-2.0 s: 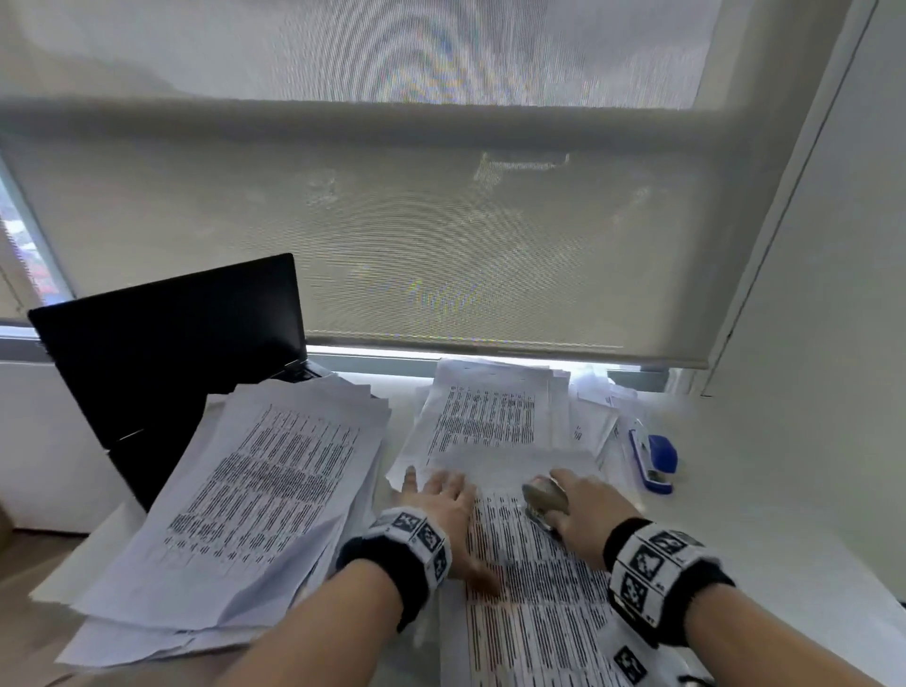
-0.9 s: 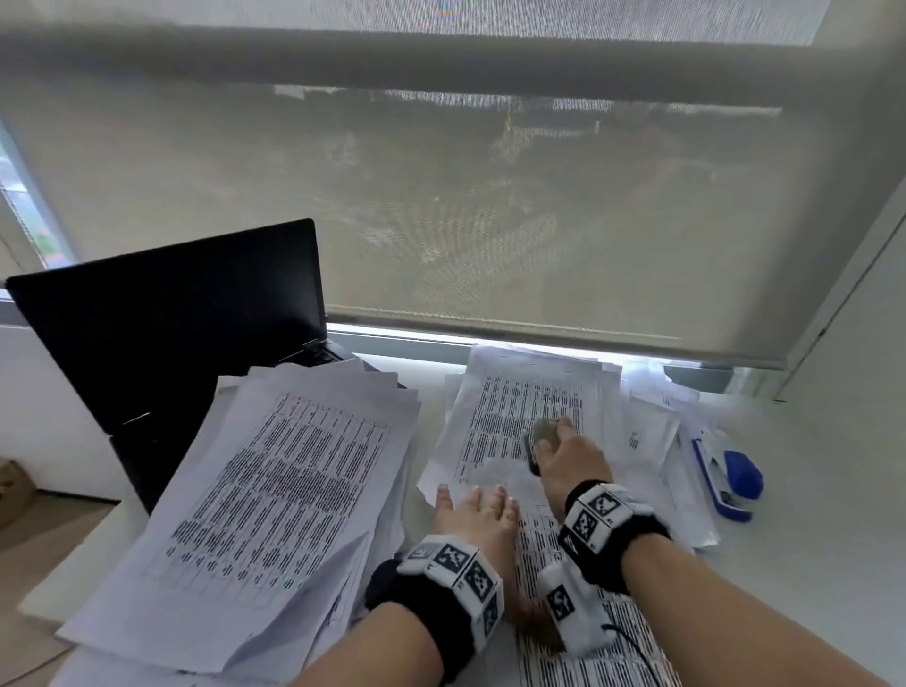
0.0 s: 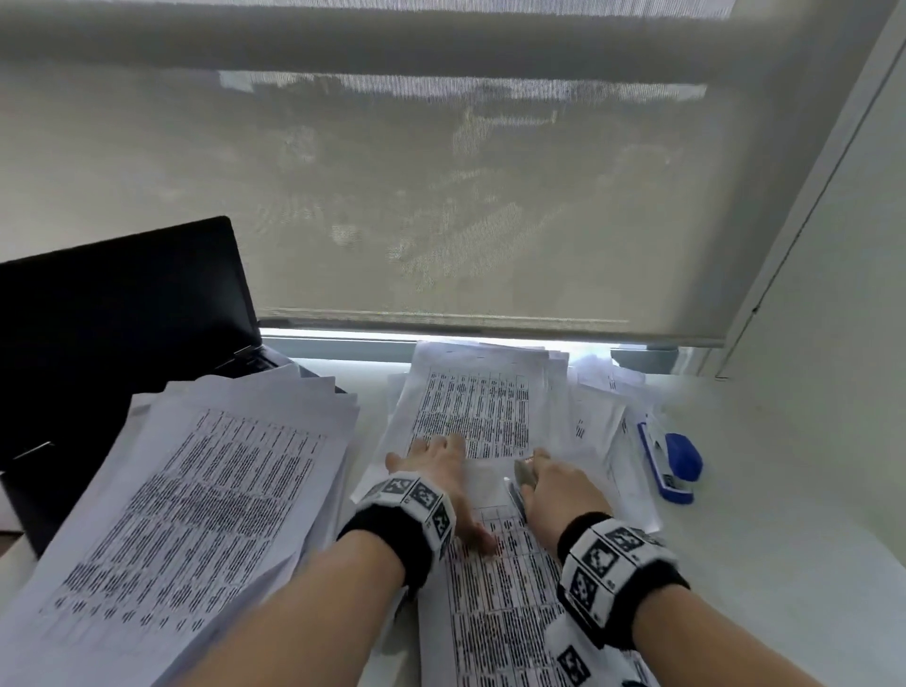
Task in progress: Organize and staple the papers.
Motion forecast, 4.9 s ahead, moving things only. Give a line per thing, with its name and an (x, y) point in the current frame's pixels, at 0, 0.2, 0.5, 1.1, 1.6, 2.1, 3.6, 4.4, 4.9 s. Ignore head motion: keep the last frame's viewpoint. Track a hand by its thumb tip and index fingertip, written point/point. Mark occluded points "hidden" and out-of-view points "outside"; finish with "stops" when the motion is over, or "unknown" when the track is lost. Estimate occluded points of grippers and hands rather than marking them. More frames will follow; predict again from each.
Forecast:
grey metal staple remover: (522, 483) (518, 456) (557, 462) (568, 477) (565, 442) (720, 562) outside (713, 483) hidden
blue and white stapler: (668, 459) (668, 459) (668, 459) (668, 459) (668, 459) (668, 459) (668, 459) (668, 459) (677, 408)
printed paper set: (510, 588) (504, 585) (525, 587) (527, 601) (527, 583) (578, 646) outside (535, 577) (525, 551)
left hand: (500, 549)/(462, 463) (496, 552)/(457, 456) (502, 555)/(458, 458) (493, 559)/(494, 460) (495, 558)/(475, 462) (476, 514)/(484, 492) (568, 558)/(590, 528) (469, 468)/(466, 447) (460, 456)/(459, 441)
right hand: (526, 475)/(528, 469) (520, 453)/(520, 448) (553, 458)/(564, 428) (571, 473)/(573, 459) (561, 436)/(571, 425) (703, 566)/(712, 519) outside (692, 447)/(717, 430) (677, 398)/(685, 408)

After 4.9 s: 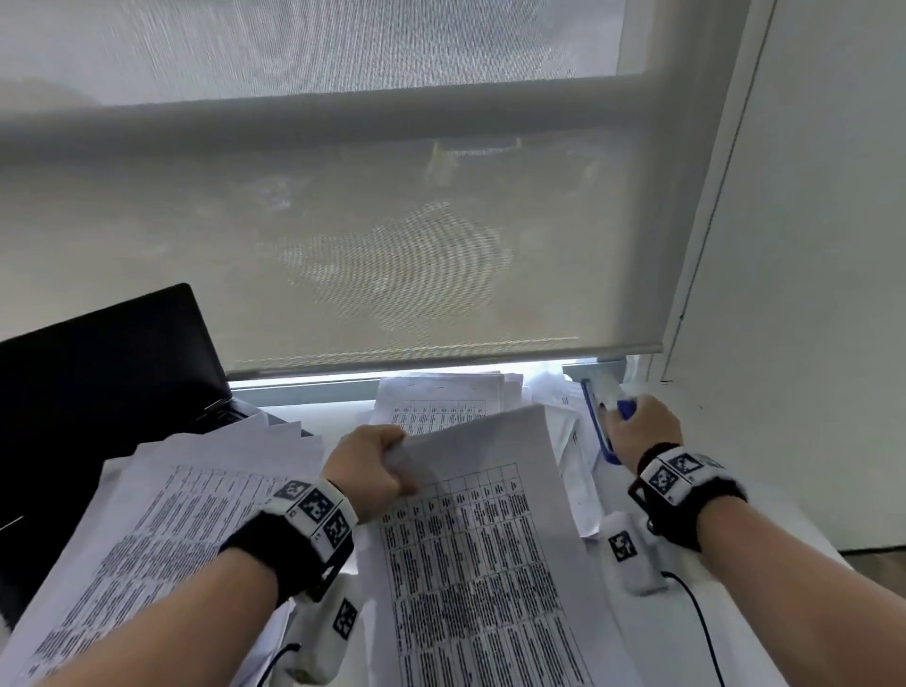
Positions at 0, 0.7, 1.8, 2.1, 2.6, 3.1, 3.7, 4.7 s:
blue and white stapler: (609, 416) (553, 484) (801, 525) (803, 536) (857, 535) (858, 475) (754, 206) (634, 543)
printed paper set: (474, 567) (459, 596) (579, 512) (600, 512) (641, 518) (626, 519) (666, 550) (197, 504)
left hand: (411, 484)/(405, 470) (379, 494)/(366, 470) (498, 375)/(462, 370) (519, 399)/(486, 388) (550, 430)/(502, 415) (503, 448)/(513, 431) (539, 463)/(548, 449) (139, 411)/(130, 396)
right hand: (610, 407)/(620, 415) (532, 502)/(542, 463) (731, 547)/(717, 480) (735, 551)/(716, 481) (776, 563)/(770, 503) (758, 486)/(798, 455) (658, 188)/(663, 180) (597, 496)/(625, 510)

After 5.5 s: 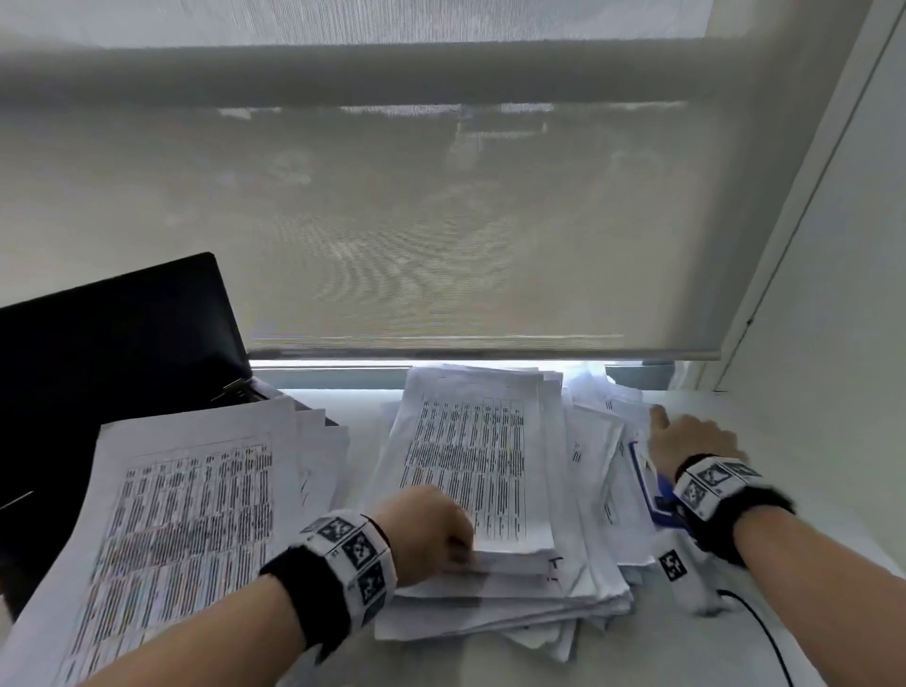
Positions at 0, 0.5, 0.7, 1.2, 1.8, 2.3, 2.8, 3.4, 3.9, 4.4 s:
grey metal staple remover: hidden (764, 532) (787, 499) (498, 548) (444, 485) (449, 487) (450, 485) (501, 512) (494, 490) (546, 510)
printed paper set marked I.T: (467, 458) (510, 618) (516, 631) (504, 642) (489, 627) (487, 603) (490, 602) (494, 620) (484, 628) (504, 638)
left hand: (459, 546)/(463, 552) (555, 629)/(539, 624) outside/(522, 633) (467, 640)/(416, 501) (457, 616)/(415, 500) (448, 571)/(418, 455) (449, 536)/(421, 489) (449, 551)/(420, 485) (463, 574)/(438, 481) (460, 570)/(426, 477)
right hand: (661, 412)/(681, 436) (746, 523)/(768, 503) (763, 491)/(785, 453) (489, 551)/(498, 525) (436, 484)/(445, 487) (445, 475)/(455, 470) (446, 477)/(455, 465) (492, 507)/(493, 499) (487, 486)/(495, 490) (538, 496)/(548, 494)

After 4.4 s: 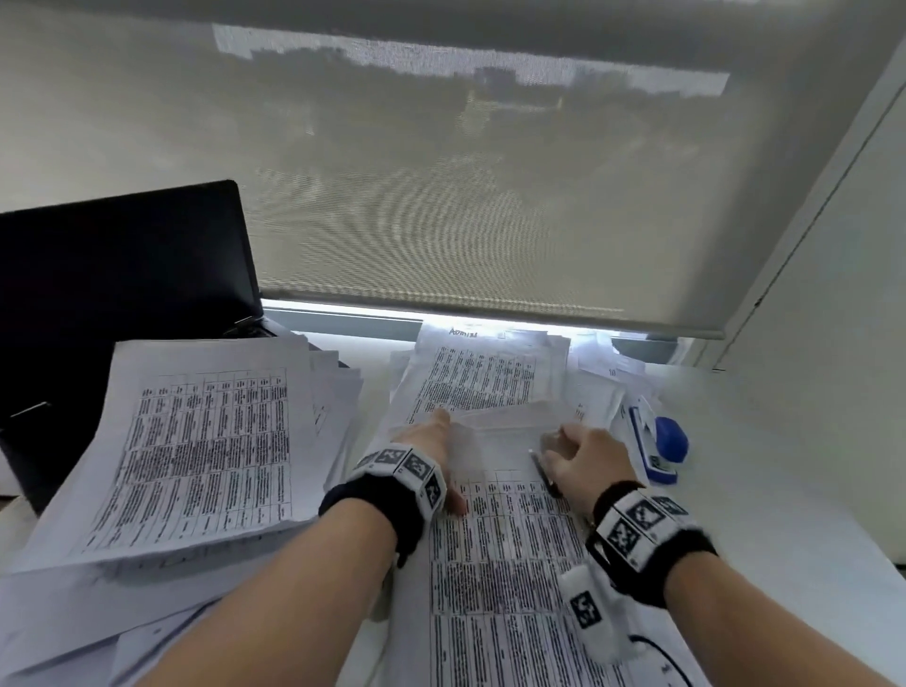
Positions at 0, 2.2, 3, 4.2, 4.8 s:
grey metal staple remover: (552, 459) hidden (849, 653) hidden outside
blue and white stapler: (658, 442) (658, 442) (658, 442) (722, 435) (821, 421)
printed paper set marked I.T: (507, 567) (621, 635) (558, 600) (519, 561) (620, 475)
left hand: (467, 506)/(438, 422) (587, 503)/(584, 480) (496, 468)/(479, 436) (436, 472)/(412, 429) (480, 360)/(439, 338)
right hand: (546, 446)/(554, 445) outside (848, 635)/(846, 637) (691, 436)/(703, 414) (800, 481)/(752, 397)

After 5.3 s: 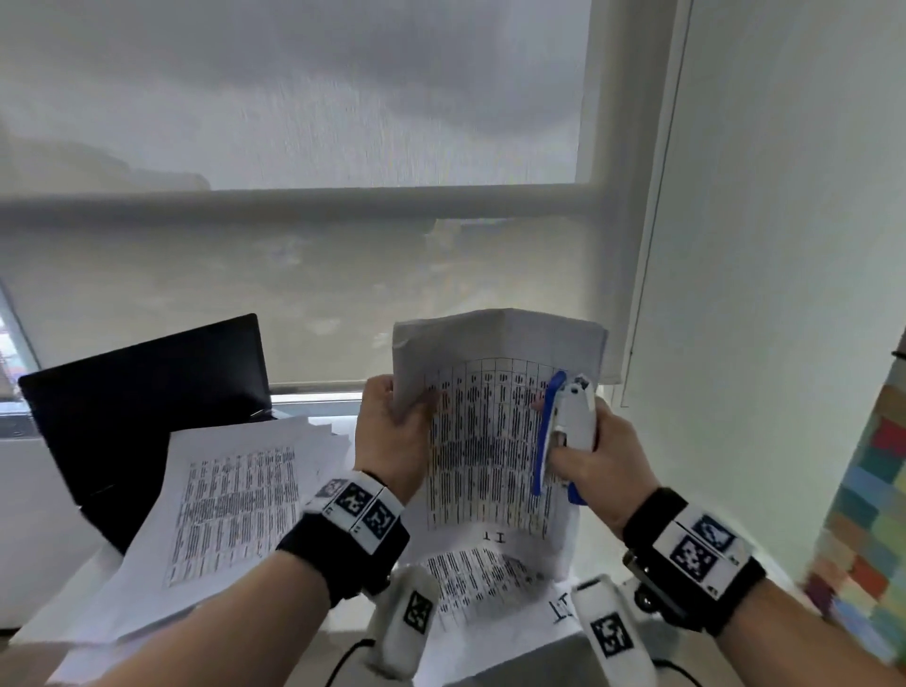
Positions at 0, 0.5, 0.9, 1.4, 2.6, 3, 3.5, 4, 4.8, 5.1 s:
blue and white stapler: (566, 432) (564, 424) (592, 417) (639, 398) (686, 450) (698, 411) (688, 247) (600, 248) (539, 452) (464, 479)
printed paper set marked I.T: (488, 442) (487, 449) (518, 451) (564, 439) (609, 457) (607, 455) (631, 477) (635, 484) (343, 509) (254, 518)
printed paper set marked I.T: (493, 602) (493, 602) (478, 595) (471, 544) (437, 482) stops
left hand: (428, 389)/(413, 386) (409, 362)/(392, 346) (469, 562)/(438, 485) (473, 665)/(507, 580) (541, 403)/(533, 403) (538, 398)/(536, 396) (561, 402)/(572, 395) (549, 399)/(560, 388) (295, 419)/(288, 426) (206, 429)/(201, 436)
right hand: (543, 447)/(548, 422) (545, 444)/(545, 411) (572, 435)/(583, 416) (620, 423)/(630, 400) (669, 467)/(676, 458) (683, 428)/(692, 413) (665, 221)/(685, 215) (574, 216)/(578, 239) (505, 434)/(532, 446) (442, 473)/(459, 481)

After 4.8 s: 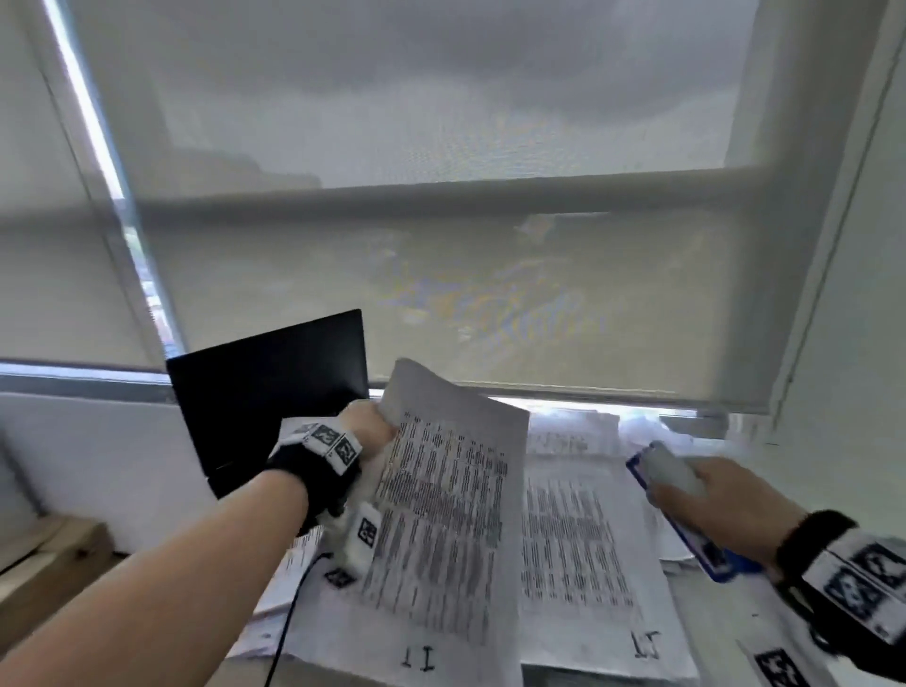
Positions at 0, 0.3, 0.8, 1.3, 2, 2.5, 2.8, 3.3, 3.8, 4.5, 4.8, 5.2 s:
grey metal staple remover: (802, 580) (802, 580) (802, 580) (802, 580) (777, 571) (659, 537) (619, 586) (580, 541) (533, 498) (540, 480) (589, 515) (583, 517)
blue and white stapler: (687, 510) (573, 515) (574, 514) (697, 562) (698, 518) stops
printed paper set marked I.T: (436, 524) (349, 513) (341, 519) stops
printed paper set marked I.T: (580, 545) (580, 545) (580, 545) (565, 531) (572, 548) (580, 583) (570, 577) (570, 573) (570, 563) (565, 558) stops
left hand: (395, 424)/(387, 430) (311, 422)/(306, 428) (451, 502)/(452, 487) (563, 587)/(561, 514) (571, 607)/(568, 527) (546, 536)/(508, 472) (521, 505)/(482, 477) (547, 529)/(513, 528) (520, 526)/(505, 533) (519, 525)/(504, 530) (522, 525)/(502, 533) (536, 541)/(510, 535)
right hand: (637, 478)/(675, 500) (545, 502)/(566, 515) (548, 499)/(567, 508) (691, 541)/(701, 538) (753, 556)/(782, 546) (654, 532)/(645, 488) (610, 566)/(596, 536) (565, 522)/(576, 525) (525, 482)/(531, 489) (526, 464)/(523, 478) (566, 491)/(574, 491) (569, 498)/(577, 509)

